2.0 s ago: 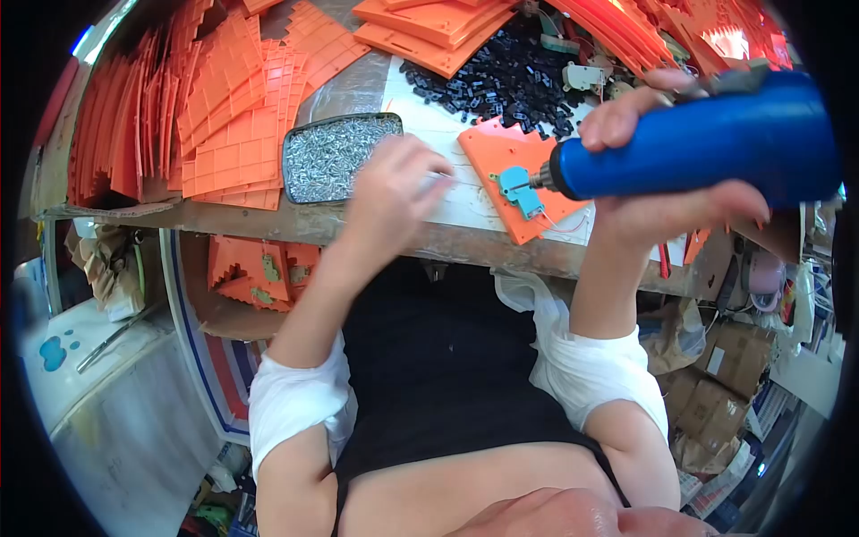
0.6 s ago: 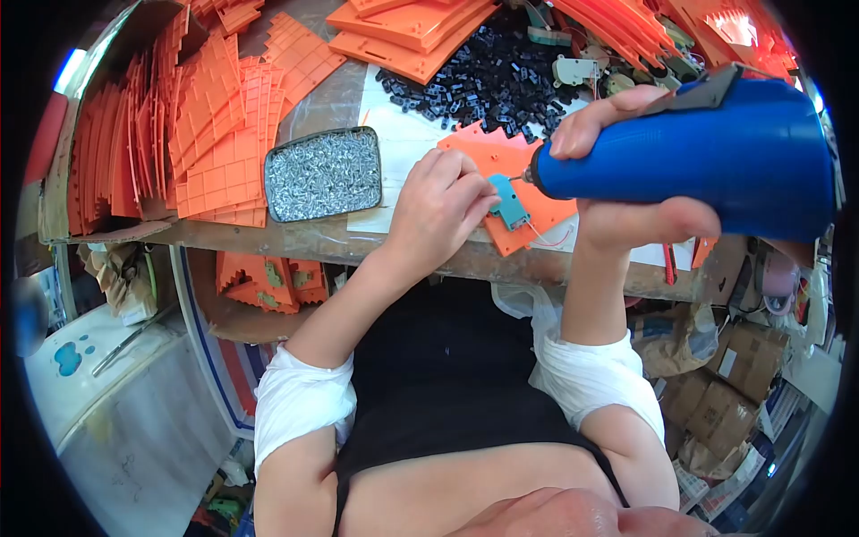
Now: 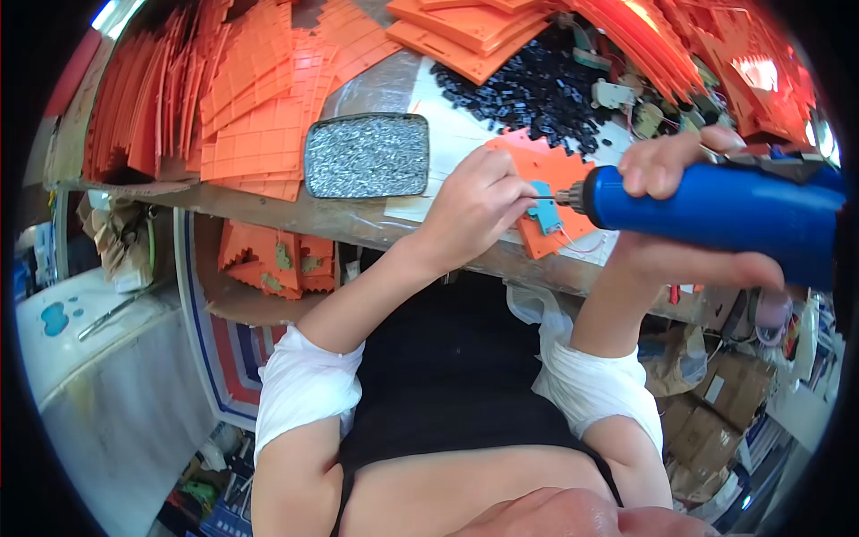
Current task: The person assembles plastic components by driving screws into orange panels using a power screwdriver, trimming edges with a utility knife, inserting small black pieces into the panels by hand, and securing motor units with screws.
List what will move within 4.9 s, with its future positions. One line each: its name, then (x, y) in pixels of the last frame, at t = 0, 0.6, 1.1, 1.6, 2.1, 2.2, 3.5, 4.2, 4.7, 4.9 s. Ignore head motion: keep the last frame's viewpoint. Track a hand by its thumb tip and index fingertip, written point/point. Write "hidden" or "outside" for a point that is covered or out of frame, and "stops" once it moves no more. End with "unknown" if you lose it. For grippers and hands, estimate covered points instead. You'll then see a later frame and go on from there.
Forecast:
blue power screwdriver: (718, 215) (718, 128) (671, 89) (688, 140) (656, 88) (660, 95) (681, 147) (711, 219) (695, 233) (690, 240)
left hand: (525, 202)/(523, 191) (401, 168)/(399, 151) (406, 149)/(405, 142) (489, 165)/(486, 156) (442, 150)/(448, 141) (443, 151)/(449, 141) (467, 185)/(455, 177) (408, 168)/(409, 151) (389, 146)/(389, 138) (449, 195)/(447, 189)
right hand: (765, 326)/(712, 124) (779, 214)/(677, 54) (717, 155)/(614, 40) (764, 306)/(671, 49) (694, 150)/(586, 38) (704, 170)/(587, 42) (718, 275)/(624, 107) (762, 333)/(710, 135) (713, 338)/(667, 155) (708, 336)/(655, 170)

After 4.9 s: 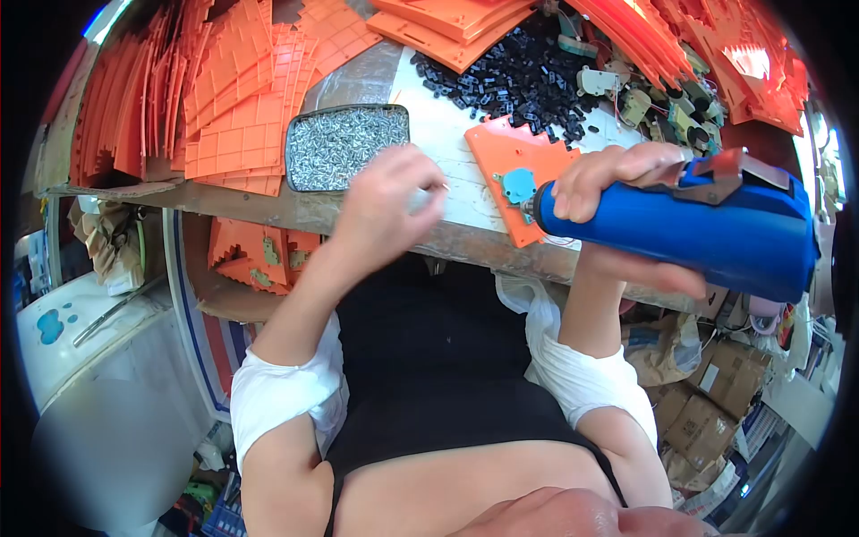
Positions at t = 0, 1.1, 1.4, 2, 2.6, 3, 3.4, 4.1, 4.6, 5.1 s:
blue power screwdriver: (678, 226) (694, 236) (707, 248) (691, 286) (736, 241) (716, 213) (712, 245) (728, 254) (718, 209) (729, 269)
orange triangular panel with teal motor: (519, 175) (519, 175) (519, 175) (538, 180) (532, 175) stops
left hand: (429, 185)/(427, 179) (500, 220)/(496, 211) (499, 223)/(497, 215) (511, 248)/(533, 188) (356, 159)/(347, 145) (359, 133)/(353, 131) (488, 220)/(482, 207) (378, 149)/(373, 140) (450, 165)/(464, 161) (523, 224)/(529, 205)
right hand: (699, 327)/(638, 152) (687, 350)/(654, 161) (724, 343)/(682, 161) (695, 361)/(640, 202) (760, 329)/(693, 144) (754, 306)/(660, 123) (739, 360)/(732, 157) (735, 358)/(715, 175) (738, 300)/(673, 145) (744, 378)/(741, 190)

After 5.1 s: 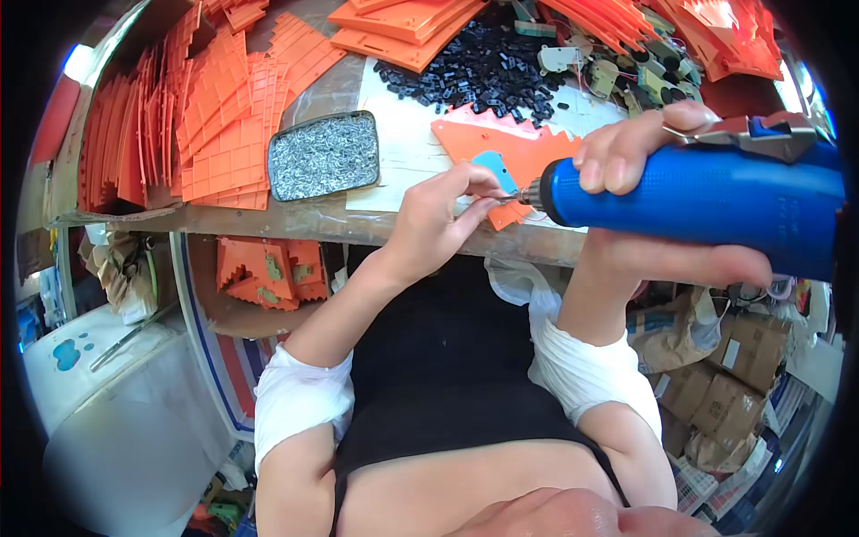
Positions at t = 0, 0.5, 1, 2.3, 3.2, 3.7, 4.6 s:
blue power screwdriver: (698, 195) (732, 215) (695, 165) (725, 118) (724, 137) (760, 170) (781, 195)
orange triangular panel with teal motor: (501, 158) (501, 158) (501, 158) (501, 158) (501, 158) (501, 158) (527, 164)
left hand: (493, 204)/(494, 183) (373, 164)/(370, 136) (378, 146)/(369, 145) (347, 166)/(340, 147) (515, 165)/(518, 154) (536, 174)/(547, 144) (478, 204)/(524, 175)
right hand: (750, 326)/(682, 99) (769, 324)/(722, 134) (722, 271)/(642, 122) (781, 196)/(687, 56) (774, 254)/(711, 70) (786, 281)/(744, 119) (797, 258)/(743, 128)

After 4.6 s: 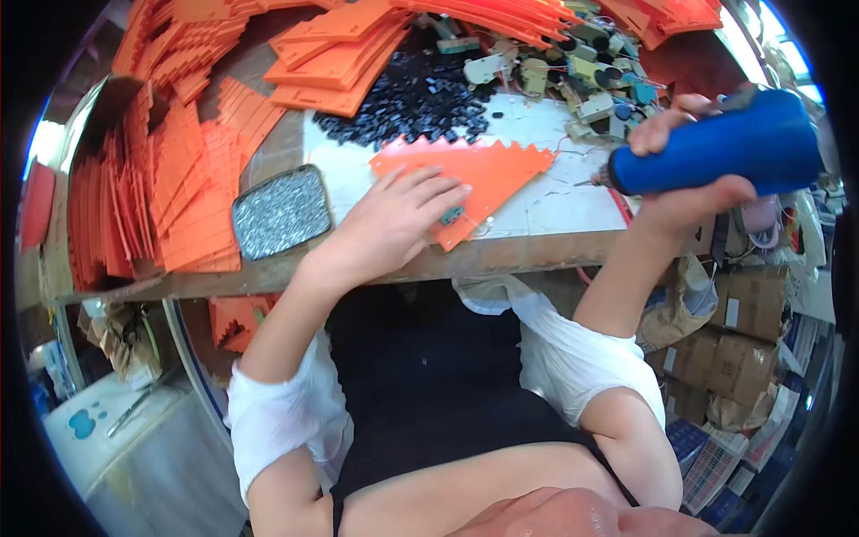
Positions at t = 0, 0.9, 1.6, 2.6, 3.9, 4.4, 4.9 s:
blue power screwdriver: (718, 150) (576, 104) outside outside outside (332, 91) (392, 83)
orange triangular panel with teal motor: (464, 183) (266, 343) (251, 360) stops
orange serrated triangular panel with slot: hidden hidden hidden (429, 198) (432, 215) stops
left hand: (424, 232)/(460, 196) (276, 334)/(257, 339) (187, 167)/(172, 146) (417, 298)/(422, 281) (308, 209)/(301, 201) (345, 208)/(331, 206) (316, 207)/(309, 190)
right hand: (755, 212)/(671, 90) (659, 97)/(562, 36) (413, 39)/outside (451, 260)/(437, 228) outside (563, 130)/(326, 27) (596, 176)/(375, 32)

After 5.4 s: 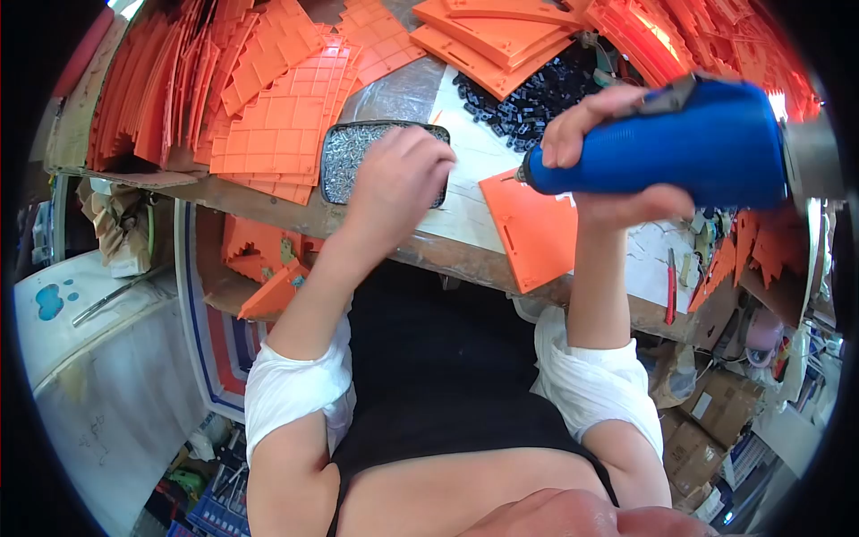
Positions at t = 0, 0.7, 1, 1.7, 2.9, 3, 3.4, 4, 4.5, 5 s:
blue power screwdriver: (660, 149) (741, 279) (727, 247) (720, 270) (714, 246) (710, 244) (711, 245) (715, 262) (748, 306) (753, 319)
left hand: (444, 164)/(439, 157) (438, 181)/(437, 162) (419, 166)/(416, 159) (537, 236)/(539, 226) (540, 240)/(537, 235) (540, 241)/(538, 236) unknown
right hand: (698, 238)/(577, 93) (746, 377)/(748, 203) (736, 298)/(691, 178) (743, 307)/(695, 165) (744, 278)/(683, 183) (730, 291)/(681, 184) (720, 304)/(678, 180) (727, 318)/(688, 180) (752, 353)/(716, 217) (742, 361)/(728, 243)

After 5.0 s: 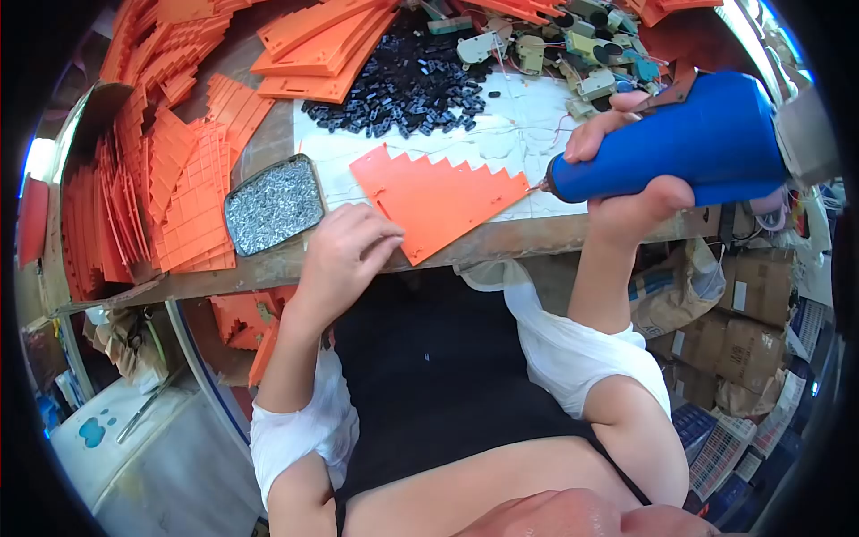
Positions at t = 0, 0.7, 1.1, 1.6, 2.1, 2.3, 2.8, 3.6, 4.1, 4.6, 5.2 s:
blue power screwdriver: (671, 145) (634, 96) (536, 167) (530, 145) (618, 146) (609, 156) (585, 136) (534, 161) (487, 150) (521, 171) (505, 179)
left hand: (390, 242)/(390, 233) (407, 247)/(406, 238) (409, 224)/(407, 214) (388, 219)/(383, 187) (287, 193)/(281, 188) (326, 203)/(321, 196) (427, 235)/(422, 226) (410, 231)/(400, 223) (280, 206)/(273, 203) (411, 228)/(412, 214) (406, 240)/(406, 230)
right hand: (690, 212)/(609, 88) (669, 159)/(566, 63) (671, 311)/(473, 66) (685, 270)/(483, 39) (679, 261)/(567, 88) (658, 245)/(555, 104) (628, 213)/(508, 104) (674, 280)/(480, 67) (596, 286)/(420, 92) (682, 309)/(471, 56) (636, 296)/(433, 101)

